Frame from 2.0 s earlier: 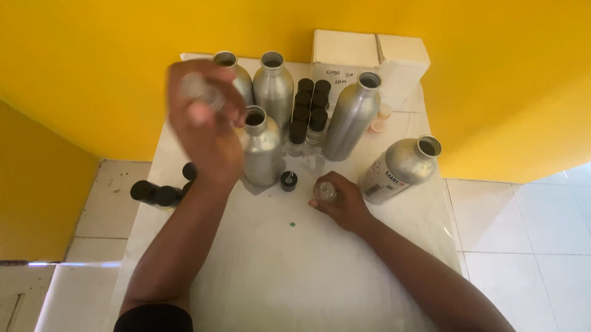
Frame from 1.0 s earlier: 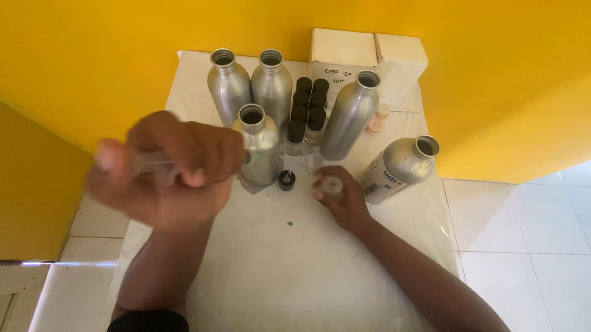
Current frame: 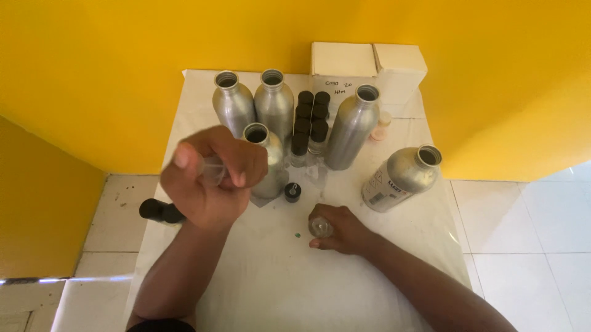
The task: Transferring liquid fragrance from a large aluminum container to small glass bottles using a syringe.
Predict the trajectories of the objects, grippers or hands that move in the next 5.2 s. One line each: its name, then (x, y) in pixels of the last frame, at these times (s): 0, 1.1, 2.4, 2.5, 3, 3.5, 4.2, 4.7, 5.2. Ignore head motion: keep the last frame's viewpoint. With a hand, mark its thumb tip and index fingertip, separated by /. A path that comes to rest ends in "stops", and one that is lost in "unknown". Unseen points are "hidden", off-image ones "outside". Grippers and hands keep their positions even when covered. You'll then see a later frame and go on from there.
clear plastic syringe with green needle hub: (212, 170) (284, 179) (287, 175) (287, 176) (303, 222) (333, 238) (210, 102) (235, 93) (223, 100)
small clear glass bottle: (319, 227) (326, 197) (325, 198) (324, 198) (344, 190) (347, 186) (344, 184) stops
left hand: (184, 149)/(236, 182) (264, 156)/(292, 185) (272, 151)/(295, 181) (272, 152)/(294, 181) (305, 236)/(324, 236) (347, 281)/(350, 255) (201, 96)/(212, 87) (228, 79)/(242, 79) (213, 87)/(233, 70)
right hand: (309, 246)/(313, 225) (311, 200)/(320, 192) (309, 202)/(319, 194) (309, 201)/(318, 194) (331, 190)/(332, 185) (331, 185)/(336, 182) (327, 190)/(332, 181) stops

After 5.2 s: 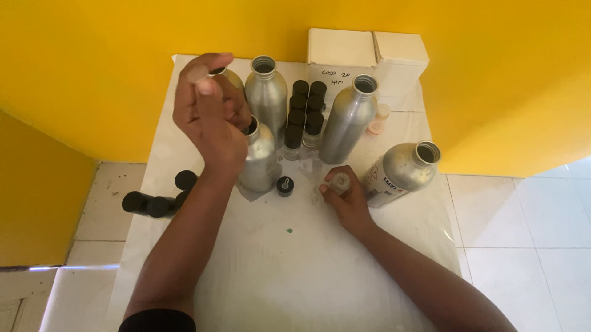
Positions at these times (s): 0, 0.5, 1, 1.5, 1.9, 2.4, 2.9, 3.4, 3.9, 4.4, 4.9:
clear plastic syringe with green needle hub: (216, 92) (207, 95) (146, 183) (284, 171) (292, 173) (291, 176) (301, 202) (319, 225) (299, 194) (303, 188) (307, 180)
black spray cap with dip tube: (285, 185) (285, 185) (285, 185) (285, 185) (285, 185) (285, 185) (285, 185) (285, 185) (285, 185) (288, 180) (321, 225)
left hand: (204, 78)/(227, 59) (195, 87)/(213, 49) (93, 234)/(157, 158) (258, 151)/(296, 180) (273, 150)/(304, 183) (274, 152)/(303, 186) (290, 200)/(323, 208) (340, 272)/(337, 262) (311, 220)/(310, 214) (300, 195)/(301, 181) (326, 226)/(328, 216)

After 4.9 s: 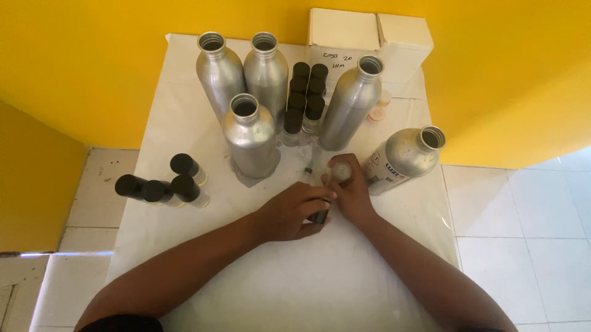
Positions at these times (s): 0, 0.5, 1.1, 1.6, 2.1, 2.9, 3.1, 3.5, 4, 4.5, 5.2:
small clear glass bottle: (341, 172) (332, 179) (319, 196) hidden hidden hidden hidden hidden (327, 185) (330, 153) (301, 144)
black spray cap with dip tube: (319, 215) (301, 193) (316, 191) (315, 205) (319, 204) (319, 209) (319, 210) (319, 201) (331, 182) (333, 143) (302, 135)
left hand: (325, 216)/(327, 205) (305, 209)/(311, 178) (327, 206)/(325, 177) (328, 209)/(334, 185) (329, 213)/(335, 186) (328, 215)/(340, 191) (329, 216)/(340, 195) (327, 210)/(335, 185) (313, 186)/(314, 157) (308, 212)/(320, 200) (316, 210)/(313, 214)
right hand: (326, 175)/(330, 165) (315, 181)/(322, 172) (303, 200)/(310, 186) (308, 205)/(308, 191) (305, 204)/(305, 190) (314, 210)/(310, 195) (311, 211)/(307, 197) (302, 201)/(307, 190) (309, 184)/(317, 165) (314, 159)/(334, 136) (302, 148)/(301, 119)

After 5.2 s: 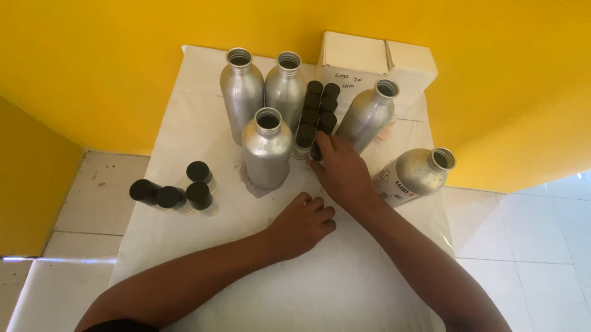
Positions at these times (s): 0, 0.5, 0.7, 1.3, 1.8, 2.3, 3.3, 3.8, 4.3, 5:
small clear glass bottle: (209, 184) (209, 184) (209, 184) (209, 184) (209, 184) (209, 184) hidden hidden (334, 198) (329, 197)
black spray cap with dip tube: (199, 172) (199, 172) (199, 172) (199, 172) (199, 172) (199, 172) hidden hidden (309, 194) (308, 189)
left hand: (326, 223)/(322, 226) (332, 224)/(322, 229) (329, 223)/(321, 229) (329, 219)/(319, 221) (311, 248)/(309, 234) (211, 158)/(195, 134) (211, 173)/(207, 174) (298, 233)/(309, 216) (325, 196)/(324, 185) (315, 200)/(316, 186)
right hand: (315, 162)/(317, 134) (319, 149)/(322, 127) (322, 137)/(325, 133) (334, 167)/(326, 162) (326, 206)/(321, 192) (319, 213)/(313, 201) (319, 220)/(313, 209) (302, 243)/(311, 210) (329, 204)/(333, 183) (319, 206)/(328, 184)

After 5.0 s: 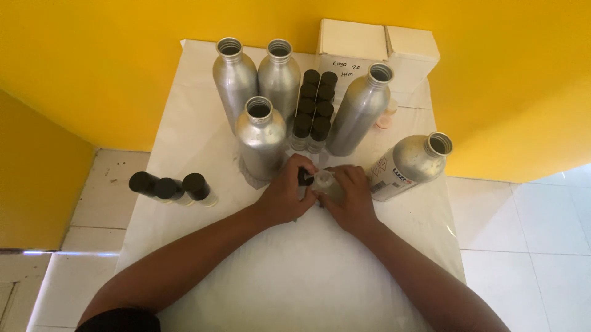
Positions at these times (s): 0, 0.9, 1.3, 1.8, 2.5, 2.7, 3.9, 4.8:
clear plastic syringe with green needle hub: hidden hidden hidden (510, 164) (545, 107) (513, 105) (472, 108) (489, 111)
black spray cap with dip tube: (305, 176) hidden hidden (288, 175) stops
left hand: (312, 186)/(312, 173) (309, 177)/(319, 151) (316, 187)/(299, 135) (327, 206)/(338, 188) (327, 207)/(331, 165) (327, 209)/(326, 160) (326, 207)/(330, 163) (326, 207)/(330, 165)
right hand: (318, 194)/(326, 171) (307, 219)/(301, 209) (338, 241)/(326, 227) (504, 206)/(494, 183) outside/(561, 79) (558, 86)/(529, 71) (488, 82)/(466, 85) (518, 91)/(495, 82)

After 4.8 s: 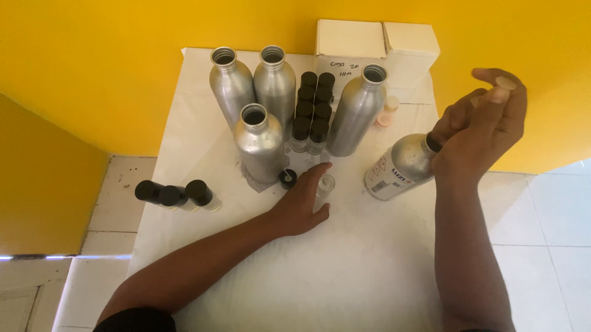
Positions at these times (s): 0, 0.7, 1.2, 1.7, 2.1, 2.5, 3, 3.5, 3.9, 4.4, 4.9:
clear plastic syringe with green needle hub: (476, 111) (507, 122) (579, 187) (545, 186) (486, 204) (498, 200) (515, 194) (442, 171) (416, 166) (408, 165) (411, 160)
left hand: (325, 208)/(328, 166) (328, 196)/(328, 167) (324, 193)/(331, 173) (325, 190)/(331, 173) (323, 211)/(330, 194) (333, 205)/(332, 194) (321, 207)/(316, 180) (325, 205)/(319, 177) (326, 207)/(323, 180) (325, 209)/(317, 183) (328, 212)/(321, 184)
right hand: (505, 89)/(484, 80) (552, 118)/(543, 78) outside (555, 207)/(542, 153) (449, 215)/(466, 205) unknown

